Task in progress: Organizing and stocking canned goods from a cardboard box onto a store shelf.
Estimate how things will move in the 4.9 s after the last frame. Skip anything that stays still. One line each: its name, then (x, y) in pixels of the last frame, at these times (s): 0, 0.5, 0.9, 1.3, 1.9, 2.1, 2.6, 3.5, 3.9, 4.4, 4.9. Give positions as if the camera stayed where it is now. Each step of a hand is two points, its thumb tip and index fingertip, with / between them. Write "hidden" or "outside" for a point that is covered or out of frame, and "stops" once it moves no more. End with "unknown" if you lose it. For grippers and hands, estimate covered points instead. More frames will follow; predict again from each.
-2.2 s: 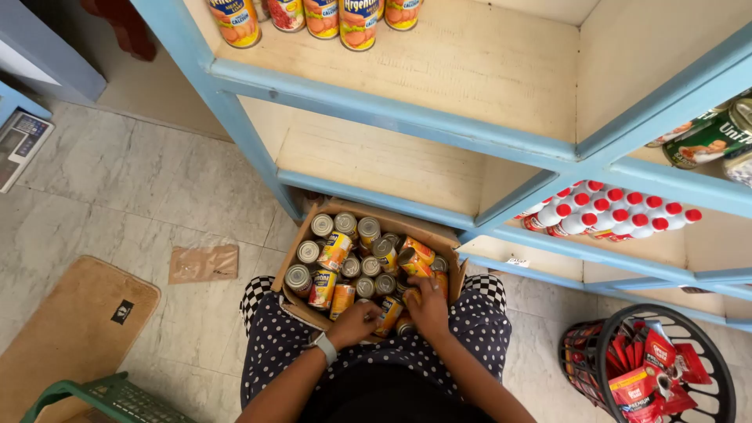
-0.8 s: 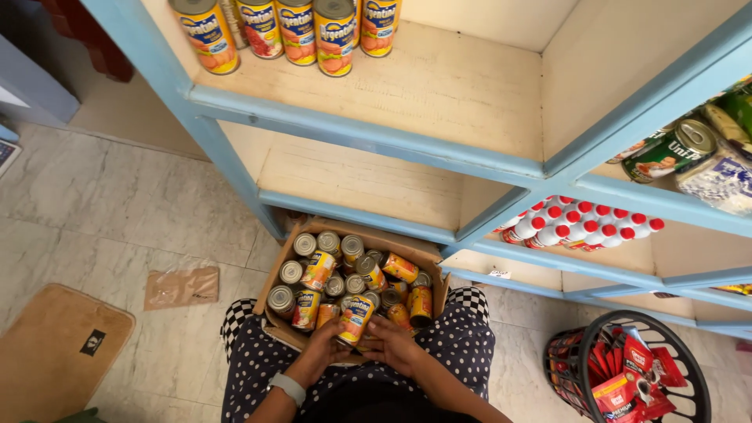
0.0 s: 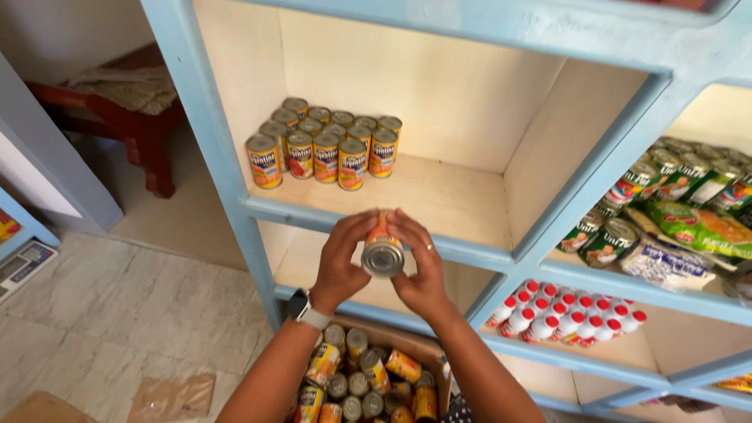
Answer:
yellow Argentina meat loaf can: (383, 247) (376, 188) (375, 196) (372, 186) (375, 179) (376, 179) (375, 178) (374, 192) stops
yellow Argentina meat loaf can: hidden hidden hidden hidden hidden hidden hidden (372, 419) outside outside outside
left hand: (380, 251)/(376, 219) (374, 210)/(364, 180) (379, 220)/(369, 191) (376, 209)/(358, 189) (371, 209)/(360, 189) (372, 211)/(363, 188) (375, 212)/(367, 188) (349, 323)/(345, 296) outside/(357, 418) outside outside
right hand: (390, 260)/(387, 228) (371, 202)/(385, 171) (373, 209)/(393, 178) (381, 205)/(396, 183) (379, 206)/(388, 182) (379, 209)/(388, 182) (376, 211)/(388, 178) (378, 311)/(368, 299) outside/(387, 420) outside/(389, 421) outside

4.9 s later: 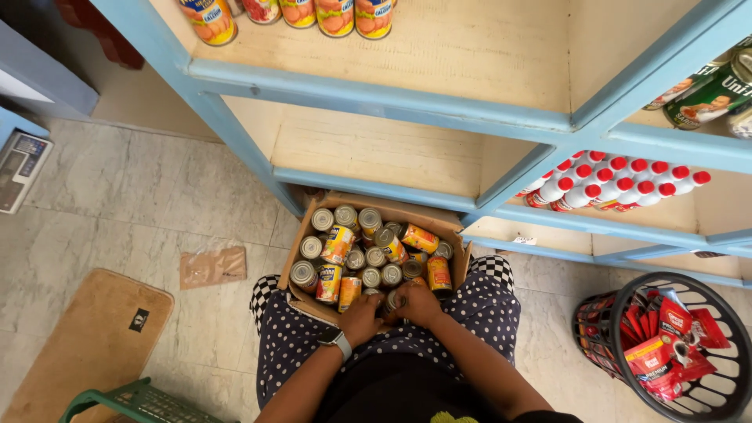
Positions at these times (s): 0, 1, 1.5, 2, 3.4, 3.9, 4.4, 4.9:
yellow Argentina meat loaf can: (392, 303) (341, 196) (257, 17) (248, 18) outside outside stops
left hand: (381, 321)/(383, 298) (346, 192)/(326, 145) (292, 45)/outside (274, 53)/outside (263, 33)/outside (256, 27)/outside (297, 117)/(265, 85) (378, 312)/(383, 287)
right hand: (395, 314)/(400, 306) (367, 181)/(372, 154) (286, 35)/outside (280, 52)/outside (279, 50)/(273, 10) (284, 62)/(268, 24) (416, 256)/(409, 246) (411, 300)/(413, 293)

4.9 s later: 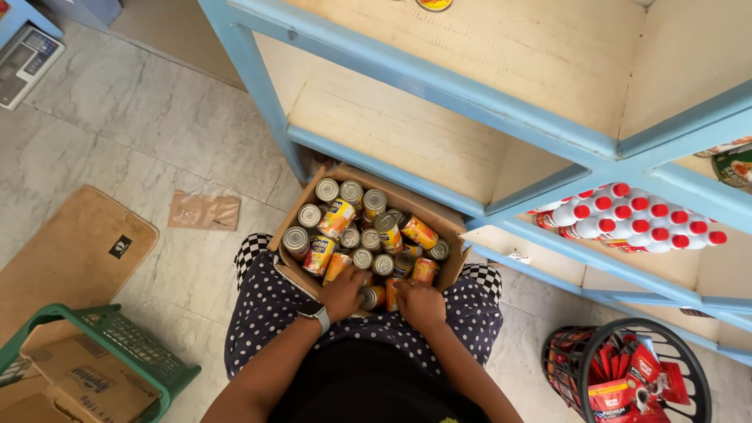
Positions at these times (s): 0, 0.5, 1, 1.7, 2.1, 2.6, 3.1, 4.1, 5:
yellow Argentina meat loaf can: (371, 297) (373, 297) (374, 296) (377, 269) (370, 197) outside outside outside outside
left hand: (360, 298)/(370, 274) (378, 305)/(373, 278) (376, 285)/(369, 282) (376, 273)/(377, 257) (371, 218)/(365, 173) outside (358, 3)/outside outside outside
right hand: (396, 293)/(399, 286) (395, 287)/(394, 282) (392, 300)/(393, 284) (382, 275)/(380, 260) (374, 201)/(377, 174) outside outside outside outside

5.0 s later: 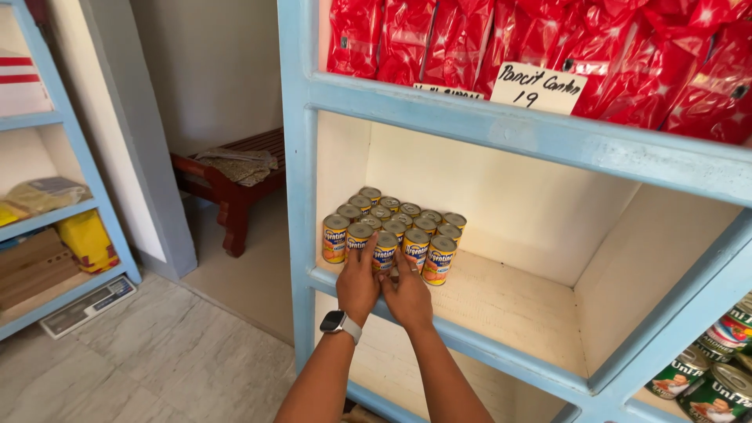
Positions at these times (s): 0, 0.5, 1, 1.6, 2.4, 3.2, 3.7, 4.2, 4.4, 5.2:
yellow Argentina meat loaf can: outside outside outside outside outside outside outside (422, 274) (415, 278) (413, 280)
left hand: (380, 270)/(374, 233) (384, 263)/(366, 225) (401, 297)/(384, 260) outside outside outside outside (425, 293)/(412, 248) (417, 293)/(406, 258) (416, 296)/(399, 262)
right hand: (382, 277)/(399, 248) (388, 287)/(384, 268) outside outside outside outside outside (423, 292)/(440, 255) (414, 293)/(427, 257) (424, 300)/(428, 276)

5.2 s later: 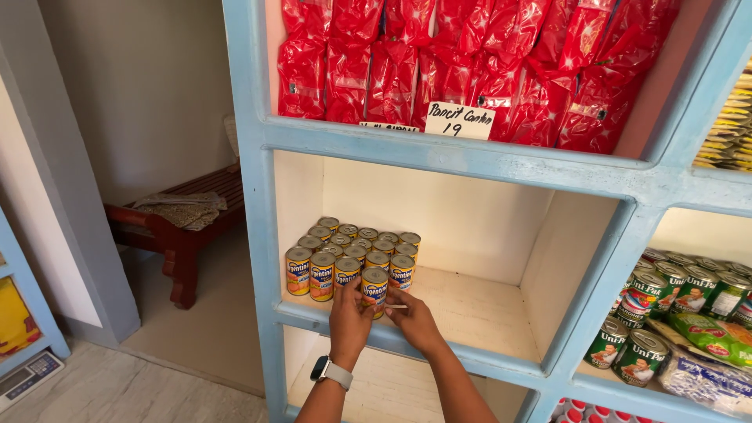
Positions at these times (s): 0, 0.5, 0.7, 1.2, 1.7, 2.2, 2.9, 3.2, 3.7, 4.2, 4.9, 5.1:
yellow Argentina meat loaf can: outside outside outside outside outside outside outside outside outside outside (395, 301) (390, 300)
left hand: (378, 307)/(359, 277) (377, 308)/(360, 279) (377, 306)/(360, 277) (371, 321)/(363, 298) outside outside outside outside outside outside (385, 316)/(381, 284) (383, 316)/(377, 284)
right hand: (387, 311)/(388, 288) (386, 314)/(386, 289) (384, 317)/(386, 287) (395, 320)/(393, 302) outside outside outside outside outside outside (388, 315)/(400, 290) (386, 316)/(396, 293)

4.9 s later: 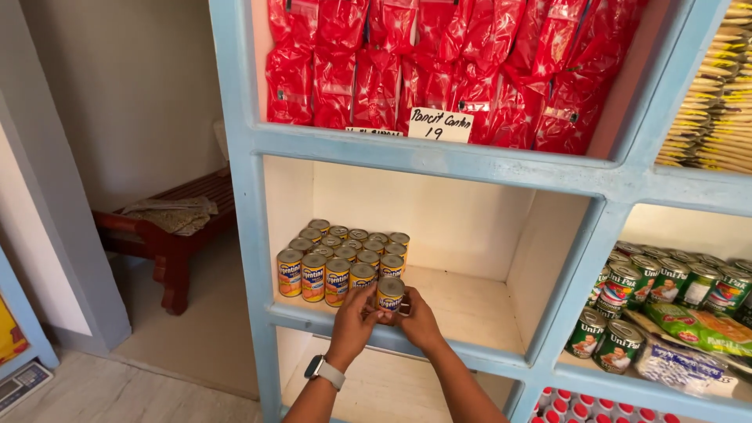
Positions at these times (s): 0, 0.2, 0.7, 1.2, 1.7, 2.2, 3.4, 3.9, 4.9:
yellow Argentina meat loaf can: outside outside outside outside outside outside outside outside (449, 347)
left hand: (381, 313)/(376, 281) (379, 313)/(372, 282) (379, 315)/(373, 309) (380, 315)/(378, 303) (379, 314)/(378, 307) (380, 356)/(383, 330) outside outside (445, 366)/(434, 320)
right hand: (384, 312)/(395, 287) (382, 314)/(391, 290) (390, 311)/(395, 290) (392, 311)/(397, 289) (395, 309)/(399, 288) (430, 393)/(426, 385) outside outside (438, 382)/(454, 337)

